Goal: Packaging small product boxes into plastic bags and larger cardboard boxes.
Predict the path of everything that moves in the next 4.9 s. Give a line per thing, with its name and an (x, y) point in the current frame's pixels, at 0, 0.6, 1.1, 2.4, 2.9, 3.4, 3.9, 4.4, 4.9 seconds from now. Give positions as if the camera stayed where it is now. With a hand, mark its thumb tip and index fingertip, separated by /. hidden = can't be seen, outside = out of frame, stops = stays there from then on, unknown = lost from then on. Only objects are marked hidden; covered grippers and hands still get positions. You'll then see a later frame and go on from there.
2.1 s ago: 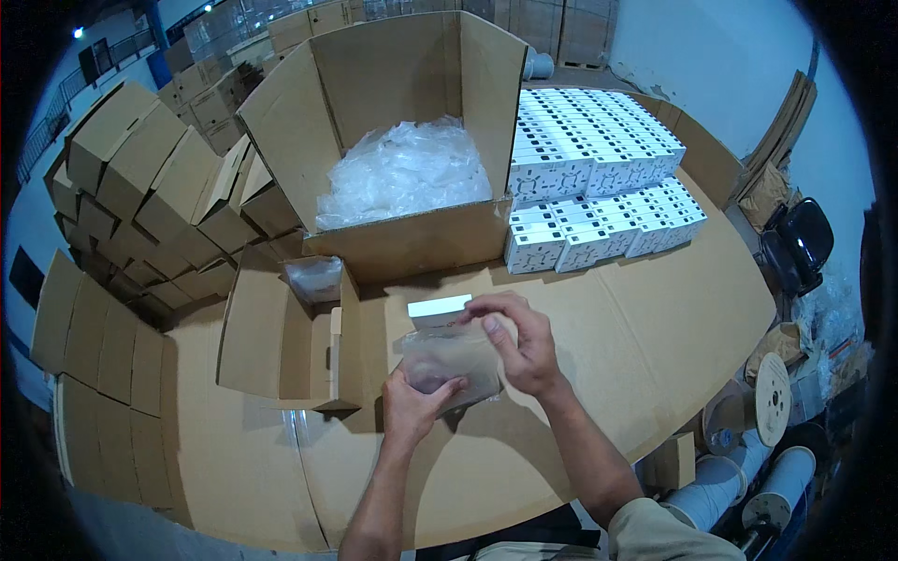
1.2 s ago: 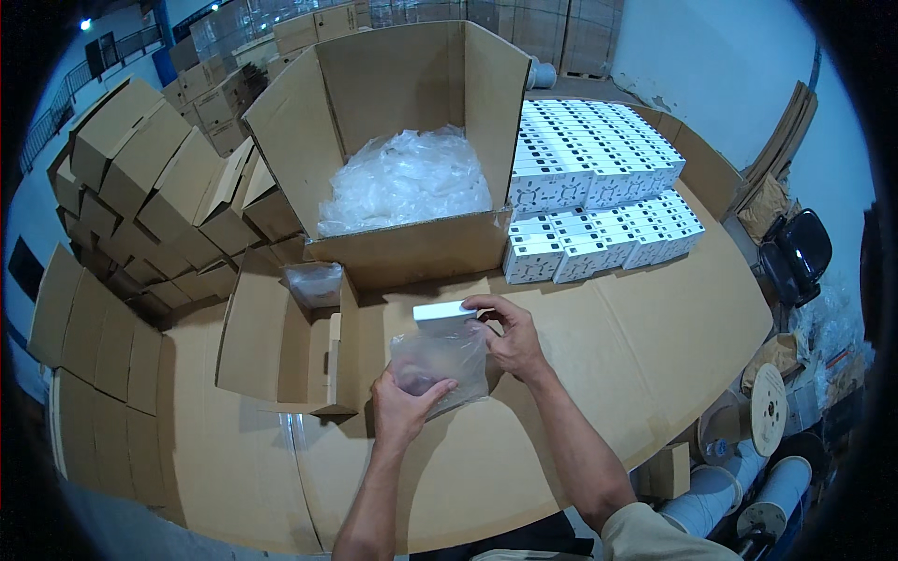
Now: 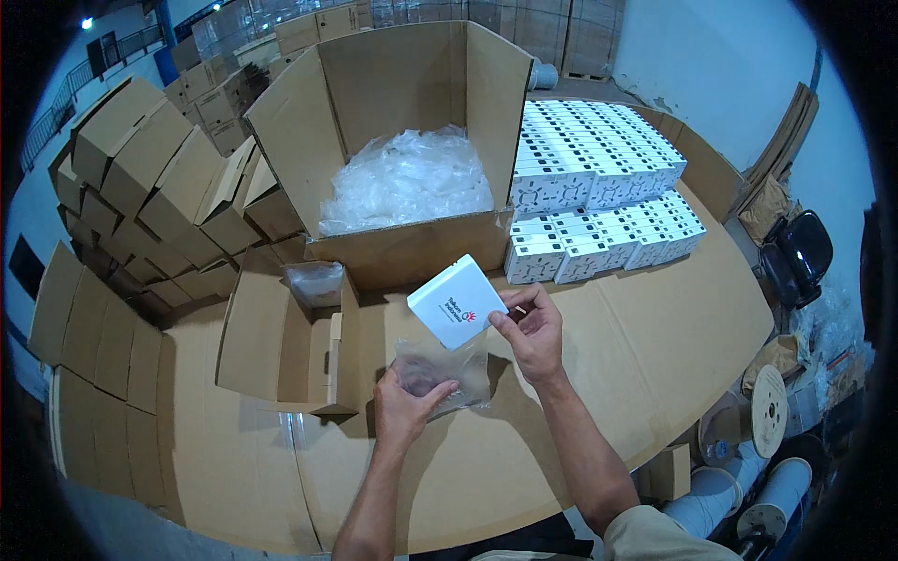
small white product box with logo: (457, 302) (454, 322) (450, 344) (446, 379) (443, 353) stops
clear plastic bag: (443, 376) (443, 377) (445, 373) (444, 374) (439, 346) stops
left hand: (455, 384)/(430, 367) (456, 383)/(430, 363) (455, 384)/(429, 361) (401, 351)/(418, 349) (391, 330)/(413, 321) (443, 349)/(423, 316) (433, 347)/(432, 341) (423, 335)/(412, 339) (421, 334)/(408, 336)
right hand: (492, 316)/(508, 304) (489, 323)/(503, 309) (477, 330)/(485, 315) (465, 336)/(453, 336) (468, 325)/(452, 320) (460, 354)/(455, 315) (468, 346)/(461, 334) (464, 332)/(472, 326) (465, 355)/(454, 340)

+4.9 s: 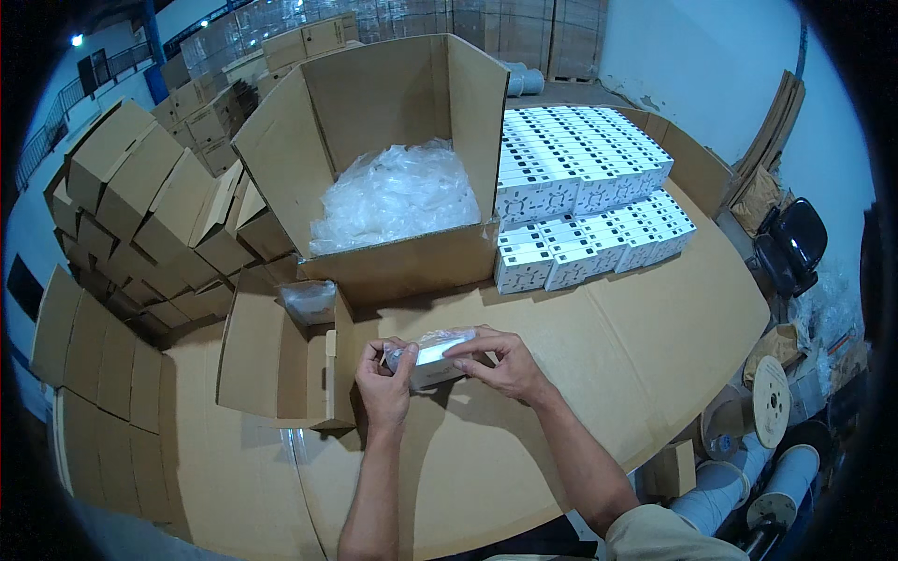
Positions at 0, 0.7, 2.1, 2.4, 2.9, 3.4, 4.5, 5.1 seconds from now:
small white product box with logo: (436, 360) (440, 361) (435, 336) (344, 286) (309, 301) (309, 306) stops
clear plastic bag: (434, 356) (436, 361) (429, 335) (337, 284) (302, 298) stops
left hand: (414, 347)/(401, 349) (414, 356)/(393, 344) (430, 395)/(401, 369) (443, 472)/(415, 436) (438, 465)/(412, 430) (437, 464)/(411, 430) (444, 434)/(423, 399) (460, 365)/(444, 331)
right hand: (459, 365)/(447, 351) (457, 361)/(449, 341) (460, 341)/(456, 320) (383, 299)/(383, 279) (341, 297)/(334, 277) (341, 302)/(327, 291) (506, 359)/(494, 332) (640, 274)/(636, 258)

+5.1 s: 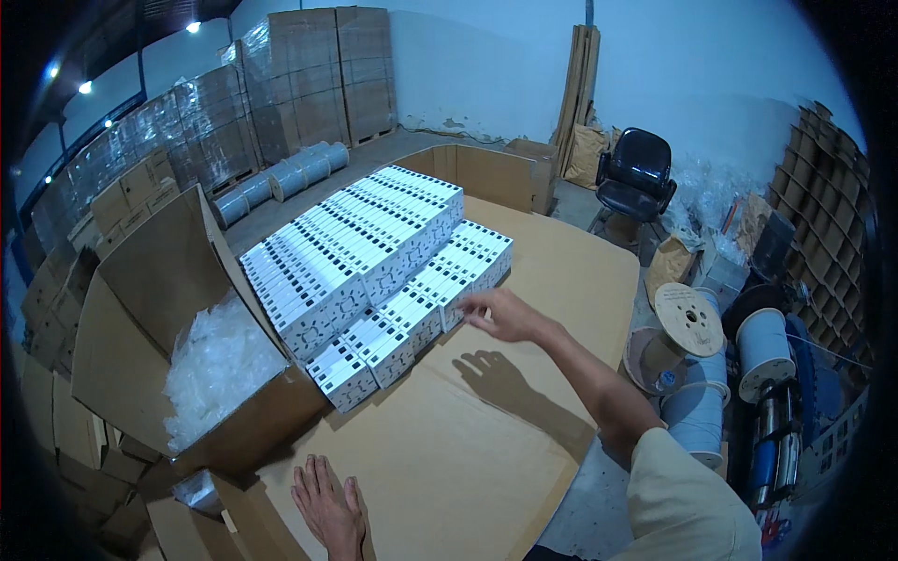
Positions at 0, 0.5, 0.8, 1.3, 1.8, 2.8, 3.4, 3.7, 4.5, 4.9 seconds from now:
small white product box with logo: hidden (450, 222) (450, 222) (448, 234) (460, 271) (303, 482) (314, 485) (311, 484) stops
left hand: (350, 485)/(319, 463) (350, 481)/(319, 460) (349, 480)/(319, 458) (348, 481)/(318, 461) (347, 486)/(318, 462) (297, 492)/(295, 489) (314, 504)/(301, 490) (315, 510)/(294, 489) (205, 342)/(193, 326) (195, 317)/(191, 314)
right hand: (468, 323)/(458, 309) (454, 245)/(444, 207) (456, 242)/(443, 209) (462, 235)/(450, 220) (473, 279)/(469, 260) (340, 489)/(325, 474) (350, 478)/(333, 453) (353, 479)/(329, 451) (365, 459)/(344, 436) (366, 458)/(345, 436)

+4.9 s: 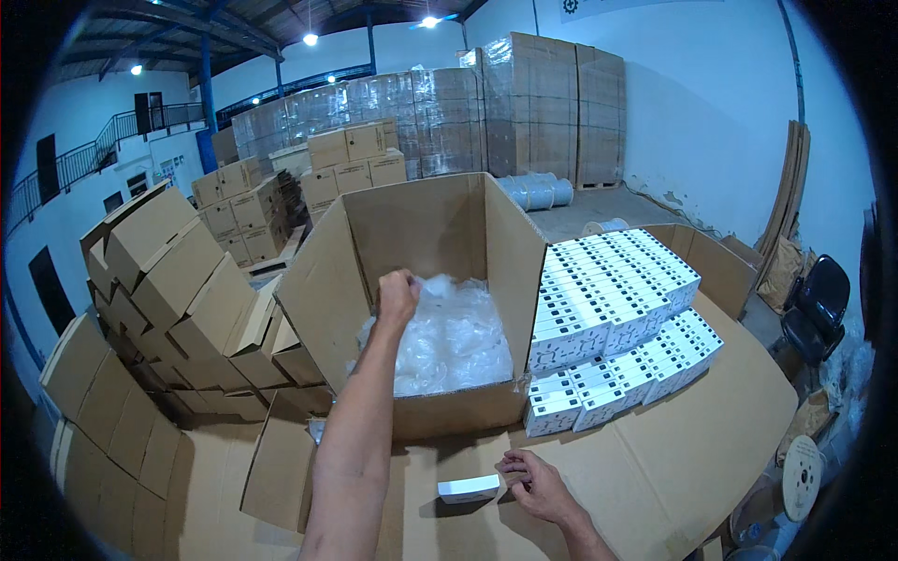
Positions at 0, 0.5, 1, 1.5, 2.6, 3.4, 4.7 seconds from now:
clear plastic bag: hidden hidden hidden (430, 309) (460, 484) (487, 533) (461, 535)
left hand: (417, 286)/(414, 281) (417, 302)/(415, 287) (449, 319)/(436, 308) (437, 311)/(430, 303) (454, 486)/(436, 454) outside/(466, 535) (419, 516)/(415, 513)
right hand: (518, 481)/(511, 454) (515, 481)/(508, 454) (512, 482)/(504, 459) (510, 483)/(501, 462) (521, 484)/(518, 463) (522, 500)/(523, 493) (483, 517)/(485, 510)

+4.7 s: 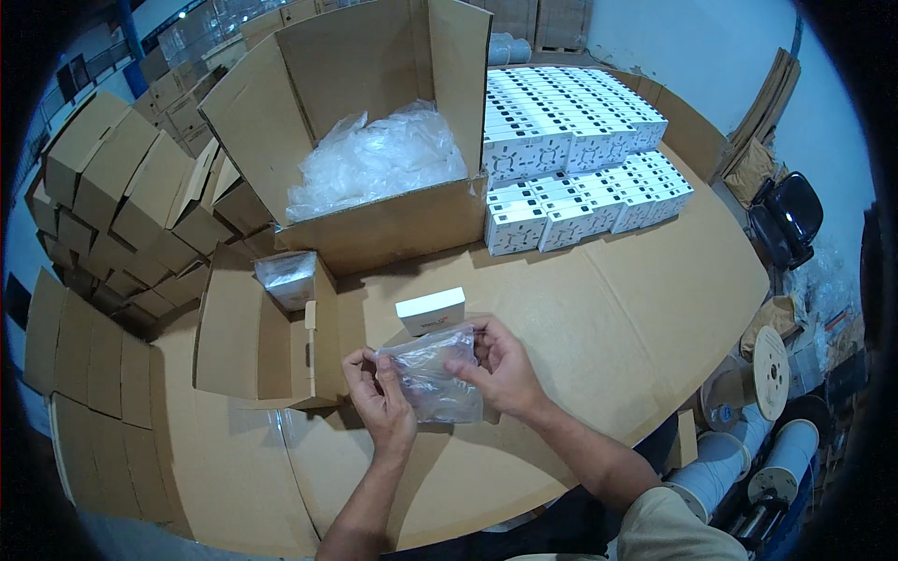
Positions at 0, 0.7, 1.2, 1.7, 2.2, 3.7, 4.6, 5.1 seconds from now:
left hand: (383, 356)/(379, 355) (368, 352)/(356, 344) (376, 354)/(366, 341) (402, 365)/(393, 358) (414, 361)/(414, 363) (383, 357)/(397, 369) (435, 363)/(405, 352) (445, 367)/(411, 349)
right hand: (453, 350)/(455, 342) (458, 382)/(461, 375) (490, 350)/(470, 347) (470, 358)/(467, 356) (485, 326)/(475, 337) (464, 343)/(467, 345) (471, 331)/(463, 330) (462, 354)/(460, 341)

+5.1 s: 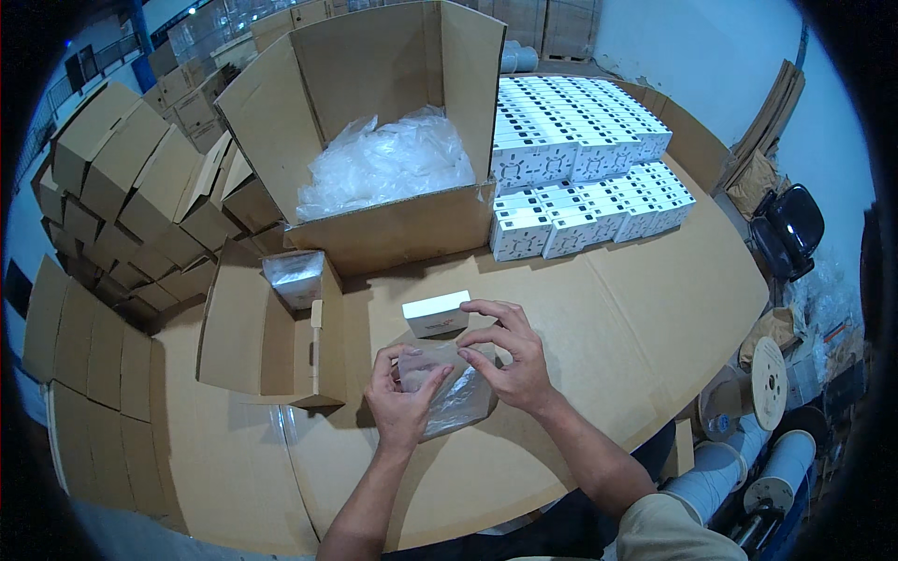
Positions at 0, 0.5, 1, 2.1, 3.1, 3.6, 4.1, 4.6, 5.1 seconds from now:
small white product box with logo: (436, 314) (436, 314) (436, 314) (436, 311) (442, 311) (443, 341) (422, 337) (426, 345) (431, 364)
clear plastic bag: (446, 387) (442, 386) (439, 382) (436, 368) (440, 375) (444, 379) (431, 373) (432, 363) (429, 361)
left hand: (448, 368)/(415, 349) (442, 365)/(410, 347) (455, 381)/(425, 349) (454, 383)/(432, 354) (456, 386)/(433, 359) (455, 383)/(434, 358) (426, 351)/(418, 346) (415, 341)/(410, 344) (398, 334)/(406, 332)
right hand: (465, 355)/(463, 342) (467, 367)/(466, 358) (446, 362)/(442, 350) (467, 315)/(459, 290) (483, 306)/(491, 292) (471, 319)/(476, 309) (455, 325)/(453, 316) (446, 331)/(438, 323) (444, 320)/(432, 314)

